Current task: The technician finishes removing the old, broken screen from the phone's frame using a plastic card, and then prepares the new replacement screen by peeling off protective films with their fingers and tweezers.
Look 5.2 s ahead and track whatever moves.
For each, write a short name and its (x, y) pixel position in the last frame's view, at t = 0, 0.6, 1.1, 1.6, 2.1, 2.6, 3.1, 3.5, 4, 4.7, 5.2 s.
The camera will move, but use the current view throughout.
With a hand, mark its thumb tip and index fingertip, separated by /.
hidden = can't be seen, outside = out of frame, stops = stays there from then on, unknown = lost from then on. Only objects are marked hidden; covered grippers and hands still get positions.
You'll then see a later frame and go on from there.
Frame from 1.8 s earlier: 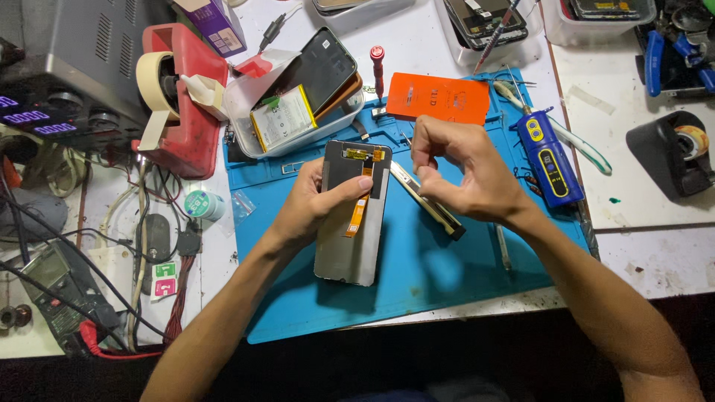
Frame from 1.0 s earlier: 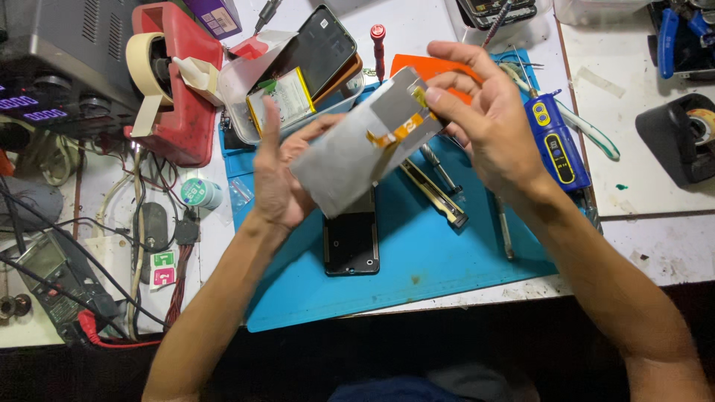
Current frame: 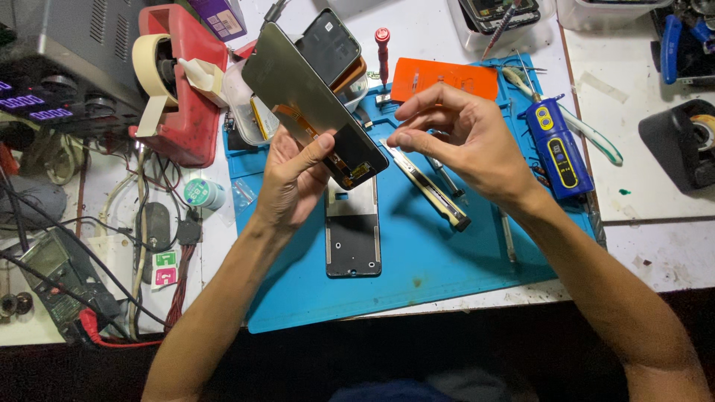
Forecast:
phone screen panel with orange flex cable: (315, 106) (311, 105) (313, 105) (324, 113) (332, 118) (324, 113) (312, 106) (311, 105) (324, 113) (344, 125) (343, 125)
left hand: (328, 141)/(315, 102) (327, 138)/(315, 103) (330, 134)/(317, 104) (346, 152)/(331, 122) (356, 150)/(346, 136) (350, 144)/(337, 126) (342, 136)/(325, 114) (340, 136)/(324, 112) (350, 144)/(338, 123) (360, 157)/(350, 140) (361, 154)/(351, 140)
right hand: (395, 141)/(398, 120) (391, 158)/(390, 132) (388, 162)/(382, 156) (390, 174)/(391, 172) (402, 162)/(403, 165) (410, 144)/(414, 149) (434, 129)/(431, 149) (406, 136)/(390, 121) (392, 161)/(388, 159) (388, 176)/(396, 172) (400, 168)/(399, 168)

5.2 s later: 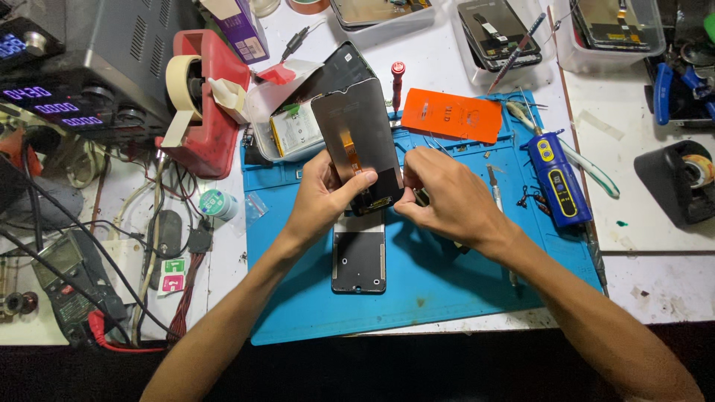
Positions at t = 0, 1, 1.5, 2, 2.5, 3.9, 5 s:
phone screen panel with orange flex cable: (359, 146) (343, 137) (342, 133) (349, 141) (346, 138) (335, 130) (361, 149)
left hand: (374, 174)/(366, 161) (358, 160)/(347, 133) (362, 161)/(349, 133) (370, 170)/(358, 150) (368, 168)/(356, 148) (355, 159)/(343, 134) (378, 173)/(370, 144)
right hand: (410, 189)/(410, 189) (407, 165)/(393, 159) (400, 180)/(393, 175) (394, 193)/(398, 188) (411, 179)/(415, 182) (407, 179)/(404, 180) (409, 165)/(406, 146)

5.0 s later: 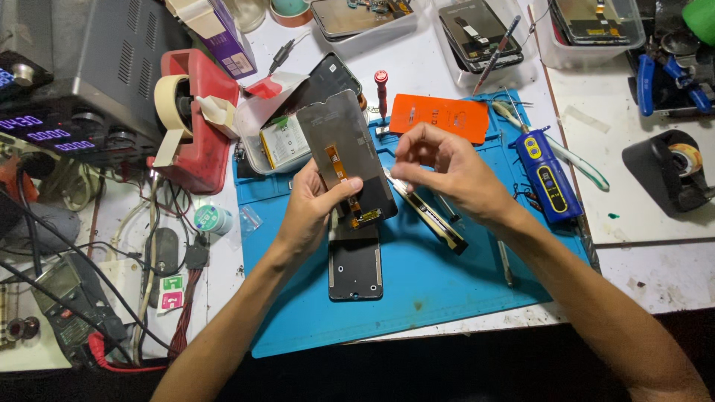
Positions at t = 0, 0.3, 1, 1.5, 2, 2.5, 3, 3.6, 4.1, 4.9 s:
phone screen panel with orange flex cable: (347, 160) (369, 176) (378, 155) (375, 159) (377, 153) (386, 150) (389, 154) (375, 166) (373, 171) (383, 168)
left hand: (365, 182)/(356, 154) (381, 203)/(374, 172) (379, 193)/(367, 179) (379, 198)/(373, 193) (377, 202)/(376, 205) (328, 162)/(330, 166) (336, 159)/(347, 182) (379, 196)/(370, 187) (373, 192)/(368, 194) (316, 173)/(341, 178)
right hand: (395, 173)/(392, 154) (379, 190)/(366, 170) (385, 176)/(373, 145) (379, 186)/(374, 151) (374, 193)/(371, 145) (391, 166)/(381, 134) (397, 158)/(382, 136) (374, 184)/(368, 153) (371, 186)/(364, 152) (395, 168)/(377, 146)

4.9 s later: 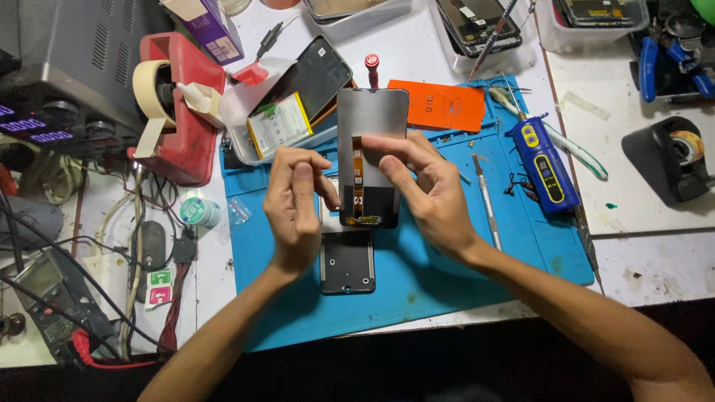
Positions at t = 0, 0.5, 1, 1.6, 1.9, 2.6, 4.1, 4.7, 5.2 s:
phone screen panel with orange flex cable: (371, 159) (375, 155) (299, 118) (305, 121) (312, 126) (314, 131) (352, 203) (355, 208) (363, 216)
left hand: (301, 164)/(327, 169) (322, 147)/(347, 145) (307, 138)/(305, 122) (318, 151)/(311, 134) (330, 155)/(326, 144) (328, 150)/(320, 133) (372, 190)/(366, 177) (371, 194)/(367, 176) (379, 213)/(380, 194)
right hand: (383, 158)/(365, 135) (389, 147)/(367, 134) (386, 146)/(377, 136) (381, 167)/(376, 162) (386, 172)/(384, 168) (400, 163)/(403, 168) (388, 159)/(385, 158) (389, 153)/(393, 158) (385, 155)/(373, 159)

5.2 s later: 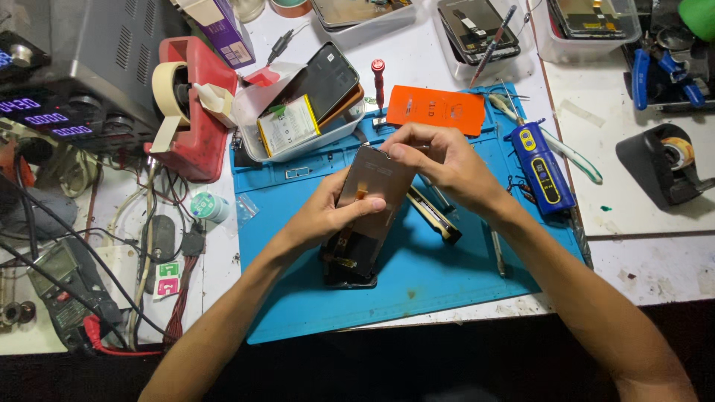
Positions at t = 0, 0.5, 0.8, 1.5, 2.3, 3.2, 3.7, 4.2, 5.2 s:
phone screen panel with orange flex cable: (368, 210) (368, 218) (352, 236) (337, 236) (336, 241) (353, 231) (357, 215) (359, 179) (338, 189)
left hand: (383, 208)/(384, 190) (380, 215)/(388, 199) (376, 234)/(389, 221) (363, 239)/(377, 228) (369, 243)/(380, 232) (372, 235)/(388, 219) (371, 211)/(386, 191) (375, 174)/(375, 154) (351, 194)/(356, 179)
right hand: (391, 151)/(379, 155) (384, 162)/(378, 168) (387, 181)/(389, 193) (385, 197)/(385, 200) (380, 206)/(390, 205) (391, 178)/(392, 180) (415, 143)/(421, 169) (418, 125)/(417, 100) (394, 159)/(390, 168)

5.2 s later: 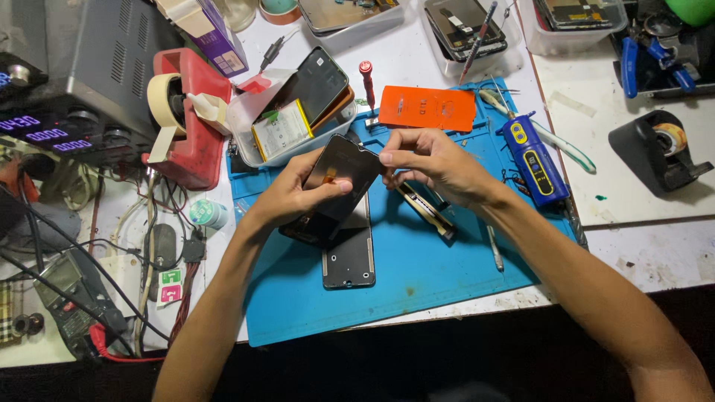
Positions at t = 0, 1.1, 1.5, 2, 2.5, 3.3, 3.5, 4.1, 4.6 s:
phone screen panel with orange flex cable: (331, 191) (334, 191) (333, 191) (326, 196) (324, 205) (324, 186) (325, 188) (343, 188) (333, 184)
left hand: (344, 195)/(348, 180) (354, 189)/(359, 167) (352, 187)/(357, 167) (348, 192)/(355, 174) (346, 199)/(360, 182) (334, 167)/(339, 155) (342, 166)/(342, 156) (356, 174)/(357, 158) (346, 166)/(343, 158)
right hand: (382, 158)/(380, 167) (382, 146)/(376, 155) (384, 149)/(381, 159) (379, 159)/(378, 166) (381, 177)/(381, 175) (383, 141)/(391, 171) (380, 153)/(371, 158) (382, 156)/(379, 157) (400, 149)/(397, 164)

